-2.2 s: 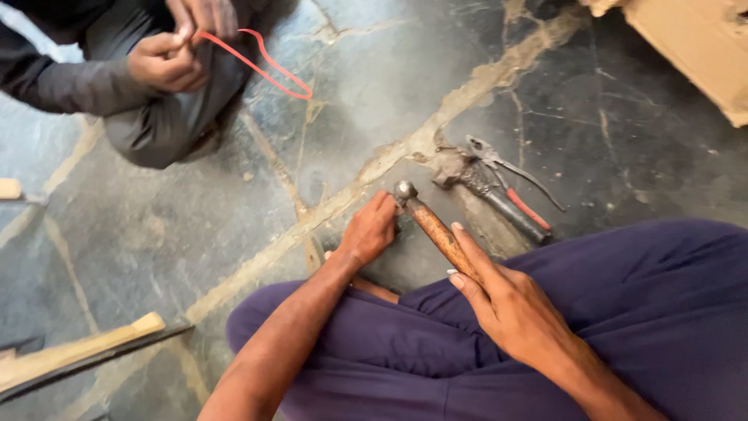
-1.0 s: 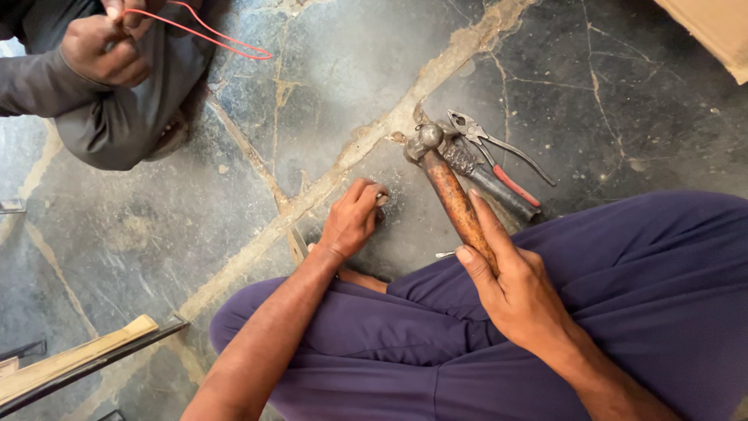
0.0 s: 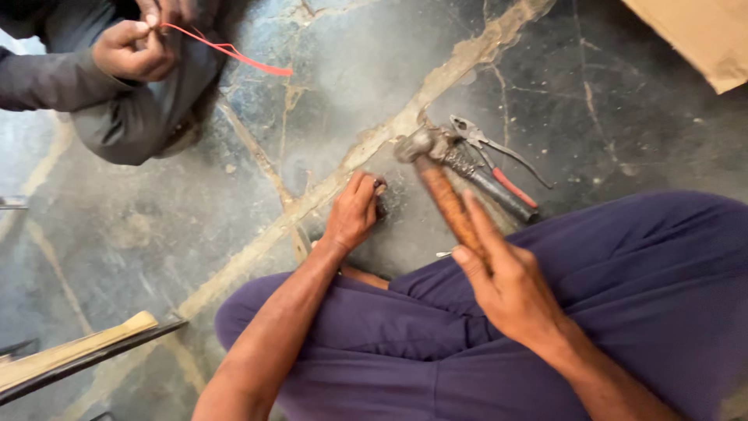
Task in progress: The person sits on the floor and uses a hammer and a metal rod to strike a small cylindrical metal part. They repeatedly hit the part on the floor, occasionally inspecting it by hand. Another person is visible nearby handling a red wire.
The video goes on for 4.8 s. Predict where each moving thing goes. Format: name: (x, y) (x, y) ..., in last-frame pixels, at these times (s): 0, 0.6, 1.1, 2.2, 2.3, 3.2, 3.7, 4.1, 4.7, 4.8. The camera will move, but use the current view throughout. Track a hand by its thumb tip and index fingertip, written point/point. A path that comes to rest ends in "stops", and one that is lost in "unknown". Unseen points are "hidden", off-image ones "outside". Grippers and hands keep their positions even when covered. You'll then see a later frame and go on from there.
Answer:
ball-peen hammer with wooden handle: (450, 207) (489, 195) (475, 195) (487, 187) (500, 183) (446, 208) (428, 216) (448, 202) (425, 218) (432, 209)
right hand: (462, 253)/(475, 194) (475, 249)/(492, 191) (465, 248)/(480, 190) (481, 238)/(500, 182) (486, 236)/(508, 181) (453, 257)/(463, 197) (444, 256)/(446, 193) (462, 252)/(479, 188) (442, 259)/(456, 193) (450, 255)/(456, 195)

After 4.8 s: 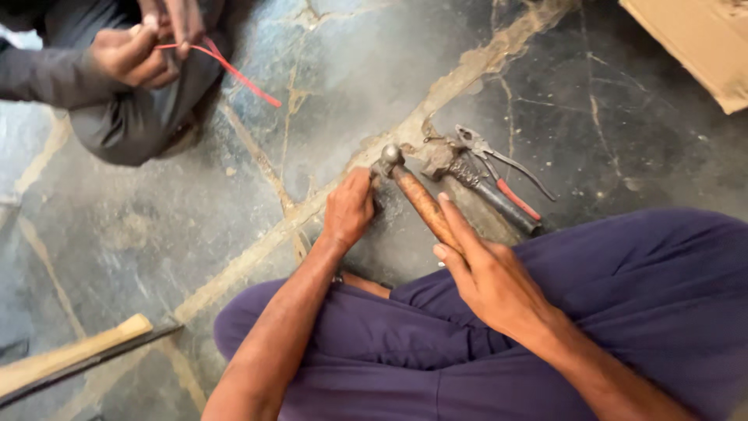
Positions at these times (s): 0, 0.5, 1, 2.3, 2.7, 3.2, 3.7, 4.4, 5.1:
ball-peen hammer with wooden handle: (429, 210) (435, 197) (511, 189) (474, 154) (497, 159) stops
thin metal rod: (370, 182) (369, 177) (435, 204) hidden hidden hidden (459, 199) (444, 193) (412, 229)
cylindrical metal motor housing: (375, 201) (369, 196) hidden (315, 262) (305, 262) (308, 259) (374, 218) (386, 205) (413, 213)
left hand: (370, 186)/(372, 178) (367, 181)/(367, 175) (410, 224)/(385, 166) (352, 286)/(293, 230) (342, 286)/(278, 232) (348, 275)/(282, 230) (385, 235)/(358, 194) (388, 193)/(384, 186) (383, 193)/(412, 199)
right hand: (443, 257)/(449, 199) (441, 237)/(458, 176) (508, 183)/(508, 159) (461, 228)/(453, 196) (491, 239)/(487, 237) (479, 247)/(478, 231) (457, 218)/(457, 199) (436, 192)/(424, 192) (409, 232)/(406, 217)

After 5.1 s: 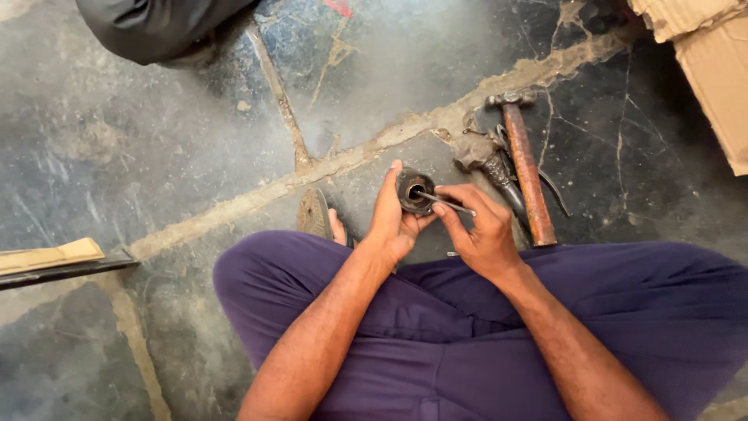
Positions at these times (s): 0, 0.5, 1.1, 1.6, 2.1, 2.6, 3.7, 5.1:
ball-peen hammer with wooden handle: (526, 170) (526, 170) (526, 170) (526, 170) (526, 170) (526, 170) (553, 228) (609, 261)
thin metal rod: (445, 203) (439, 209) (442, 225) (490, 203) (484, 202) (477, 166) (475, 155) (494, 147)
cylindrical metal motor housing: (416, 193) (418, 191) (425, 197) (458, 169) (457, 182) (448, 166) (447, 154) (452, 152)
left hand: (393, 165)/(418, 180) (395, 164)/(426, 180) (402, 171)/(436, 185) (413, 173)/(390, 122) (438, 205)/(456, 176) (453, 193)/(446, 163) (456, 173)/(442, 152) (468, 172)/(447, 148)
right hand: (438, 206)/(441, 191) (434, 213)/(437, 198) (421, 233)/(440, 170) (448, 192)/(473, 141) (443, 203)/(466, 153) (522, 143)/(538, 123) (556, 276)/(574, 217) (587, 310)/(617, 253)

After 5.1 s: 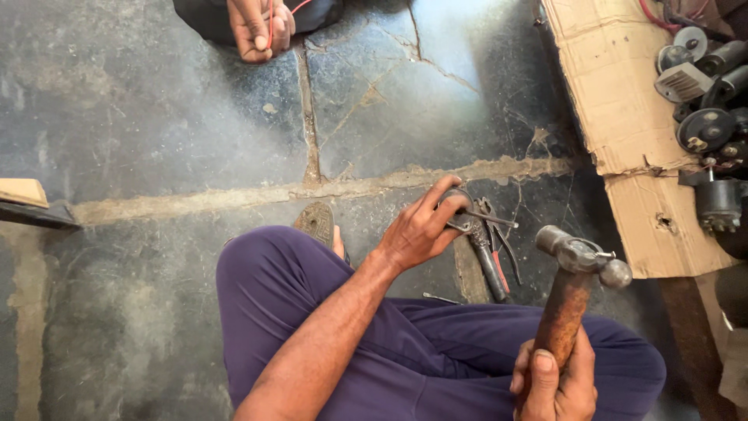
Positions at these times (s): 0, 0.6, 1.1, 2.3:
ball-peen hammer with wooden handle: (563, 316) (523, 308) (512, 311) (497, 219)
thin metal rod: (490, 218) (477, 222) (465, 232) (390, 145)
cylindrical metal motor housing: (457, 210) (457, 210) (445, 213) (415, 181)
left hand: (460, 231)/(458, 206) (458, 231)/(454, 212) (455, 226)/(450, 206) (397, 150)/(423, 160)
right hand: (545, 349)/(564, 314) (520, 348)/(537, 312) (524, 348)/(534, 318) (492, 229)/(507, 215)

